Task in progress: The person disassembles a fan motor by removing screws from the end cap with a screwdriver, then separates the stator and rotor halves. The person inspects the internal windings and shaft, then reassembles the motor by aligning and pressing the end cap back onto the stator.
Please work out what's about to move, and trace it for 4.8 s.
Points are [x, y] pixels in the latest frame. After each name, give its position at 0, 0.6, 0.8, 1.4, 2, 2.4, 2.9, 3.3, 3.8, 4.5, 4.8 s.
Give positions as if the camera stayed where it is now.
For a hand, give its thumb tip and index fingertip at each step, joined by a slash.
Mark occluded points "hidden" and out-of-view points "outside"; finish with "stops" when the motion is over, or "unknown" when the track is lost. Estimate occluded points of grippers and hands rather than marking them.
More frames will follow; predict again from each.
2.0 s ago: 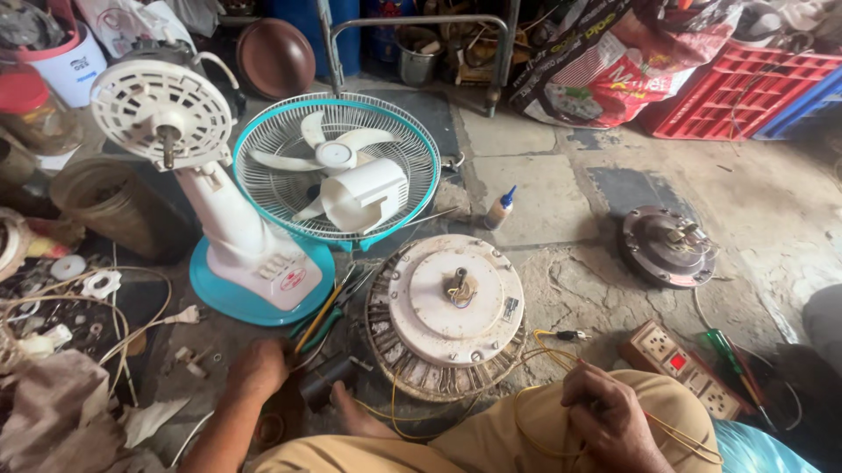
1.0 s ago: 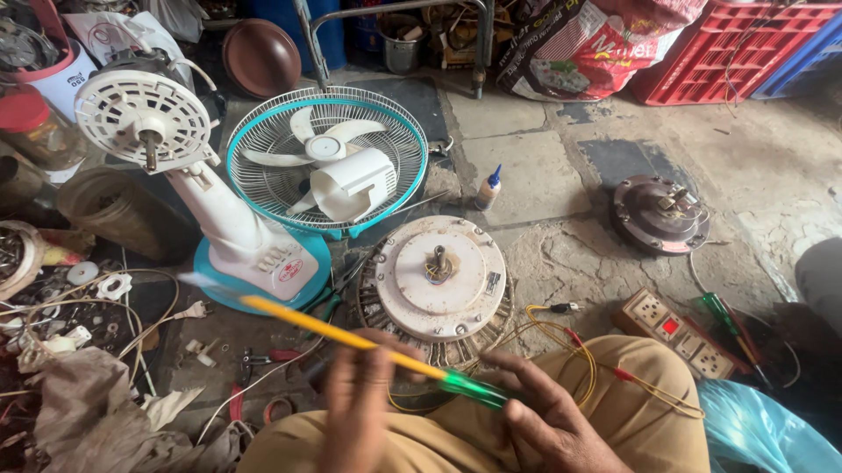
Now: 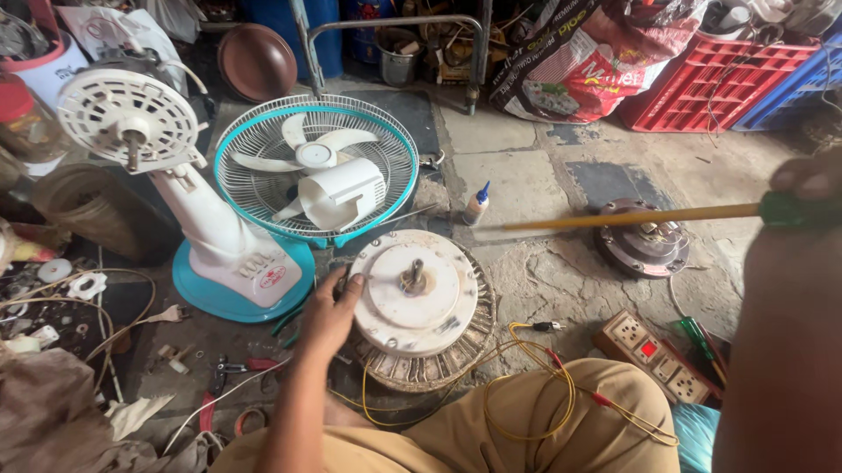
long screwdriver with green handle and yellow shaft: [697, 213] [614, 219] [609, 221] [607, 226] [572, 205] [551, 212] [566, 198] [558, 196] [557, 183] [564, 213] [555, 226]
left hand: [360, 278]/[352, 270] [360, 279]/[362, 287] [360, 279]/[360, 286] [361, 279]/[361, 287] [364, 280]/[356, 264] [365, 273]/[361, 256] [365, 272]/[361, 257] [366, 272]/[362, 255] [365, 272]/[359, 256] [364, 278]/[359, 261] [352, 276]/[343, 270]
right hand: outside/[829, 210] [778, 143]/[709, 155] [763, 151]/[699, 161] [764, 150]/[694, 169] [696, 85]/[659, 159] [674, 79]/[619, 159] [676, 79]/[632, 140] [679, 76]/[607, 128] [517, 176]/[546, 159] [523, 237]/[527, 219] [516, 251]/[518, 233]

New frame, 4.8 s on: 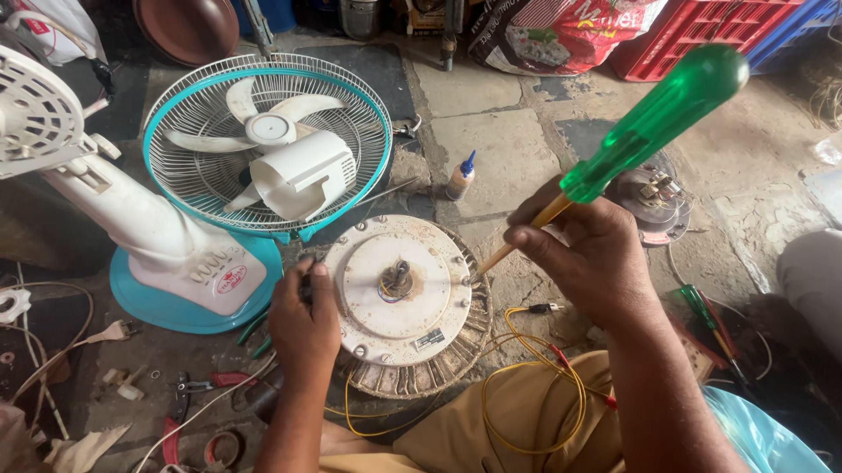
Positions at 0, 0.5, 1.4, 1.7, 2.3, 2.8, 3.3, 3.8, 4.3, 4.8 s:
long screwdriver with green handle and yellow shaft: [562, 202] [516, 239] [701, 297] [672, 290] [673, 287] stops
left hand: [320, 268]/[310, 260] [311, 243]/[305, 241] [366, 367]/[361, 346] [363, 363]/[355, 349] [371, 363]/[369, 339] [371, 358]/[358, 347] [356, 356]/[369, 344] [365, 362]/[368, 343] [366, 358]/[365, 342] [364, 357]/[362, 346]
right hand: [514, 235]/[516, 212] [493, 284]/[482, 255] [681, 292]/[680, 277] [678, 286]/[672, 275] [676, 282]/[671, 273] [676, 283]/[669, 274] [674, 280]/[665, 272] stops

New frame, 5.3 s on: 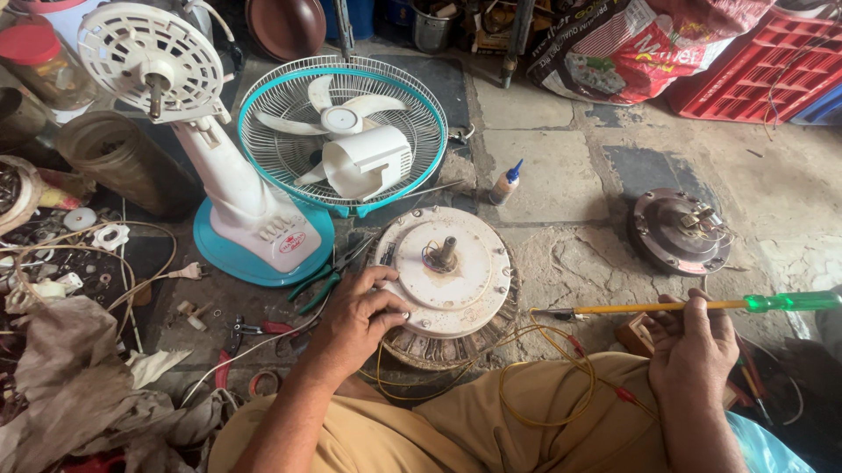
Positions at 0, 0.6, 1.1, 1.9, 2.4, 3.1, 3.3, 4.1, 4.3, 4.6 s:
long screwdriver with green handle and yellow shaft: [697, 305] [696, 306] [697, 307] [712, 248] [699, 232] [594, 171] [518, 186] [646, 178] [755, 173] [676, 188]
left hand: [404, 320]/[400, 306] [409, 323]/[399, 305] [388, 289]/[383, 280] [417, 333]/[376, 257] [423, 337]/[374, 250] [408, 306]/[372, 257] [407, 310]/[370, 258] [383, 295]/[363, 266] [408, 318]/[366, 259] [421, 331]/[373, 252]
right hand: [699, 300]/[693, 293] [699, 301]/[693, 292] [701, 301]/[694, 293] [653, 249]/[664, 235] [633, 241]/[648, 224] [740, 125]/[782, 59] [589, 106]/[567, 78] [596, 238]/[618, 208] outside/[815, 101] outside/[757, 120]

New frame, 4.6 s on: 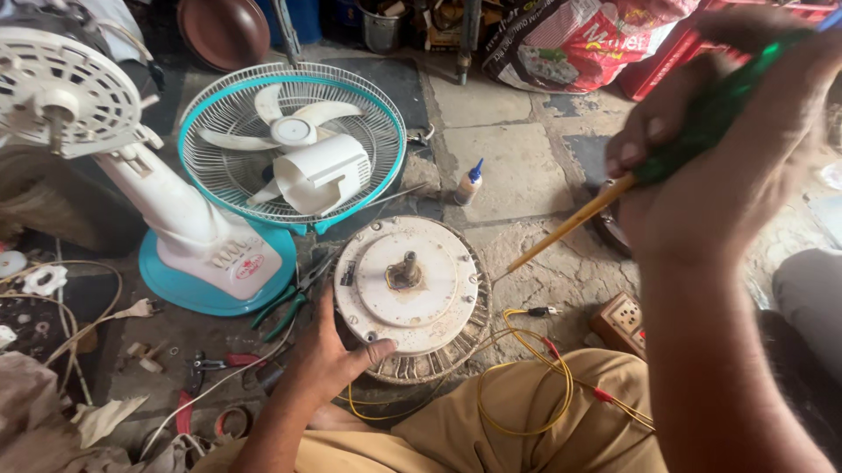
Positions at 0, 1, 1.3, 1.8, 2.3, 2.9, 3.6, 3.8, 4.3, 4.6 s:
long screwdriver with green handle and yellow shaft: [625, 184] [588, 183] [561, 189] [579, 192] [578, 202] [571, 179] [569, 187] [559, 188] [517, 242] [497, 253]
left hand: [392, 345]/[335, 267] [392, 354]/[334, 268] [367, 308]/[334, 271] [368, 302]/[337, 266] [363, 297]/[336, 263] [362, 295]/[338, 260] [364, 294]/[336, 258] [363, 294]/[334, 263] [362, 290]/[352, 274] [442, 335]/[442, 307]
right hand: [795, 108]/[696, 109] [716, 77]/[678, 68] [729, 63]/[633, 122] [742, 39]/[637, 146] [765, 25]/[650, 84] outside/[641, 59] outside/[602, 68] outside/[616, 62] [493, 258]/[502, 233] [484, 266]/[492, 231]

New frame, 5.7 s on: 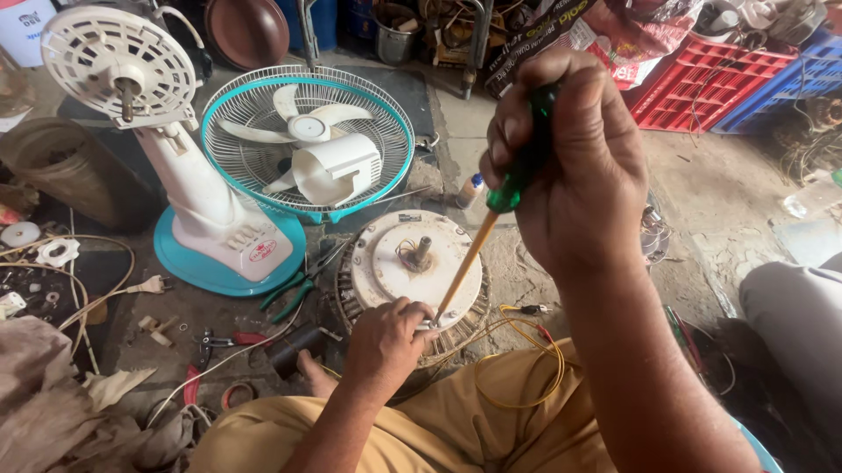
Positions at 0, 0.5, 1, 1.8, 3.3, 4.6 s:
long screwdriver with green handle and yellow shaft: [493, 215] [505, 234] [503, 232] [518, 243] [513, 237] [513, 266]
right hand: [596, 85]/[532, 98] [602, 61]/[534, 143] [598, 51]/[502, 107] [479, 267]/[496, 245] [640, 69]/[546, 142] [460, 279]/[469, 255]

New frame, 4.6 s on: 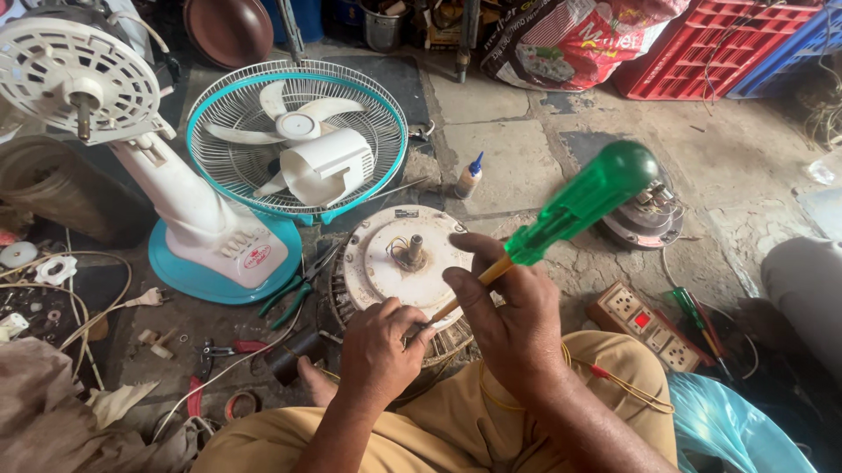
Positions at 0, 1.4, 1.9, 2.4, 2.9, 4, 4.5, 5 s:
long screwdriver with green handle and yellow shaft: [508, 261] [488, 242] [472, 248] [488, 258] [492, 260] [663, 162] [680, 174] [681, 168]
left hand: [431, 331]/[420, 323] [432, 330]/[425, 314] [433, 329]/[423, 317] [431, 331]/[424, 315] [430, 330]/[425, 317] [444, 326]/[418, 323] [375, 287]/[374, 289] [392, 307]/[348, 297]
right hand: [453, 278]/[461, 252] [463, 278]/[456, 253] [456, 282]/[440, 252] [457, 298]/[455, 277] [460, 294]/[460, 269] [593, 195]/[603, 168] [604, 202]/[616, 180] [613, 186]/[644, 154]

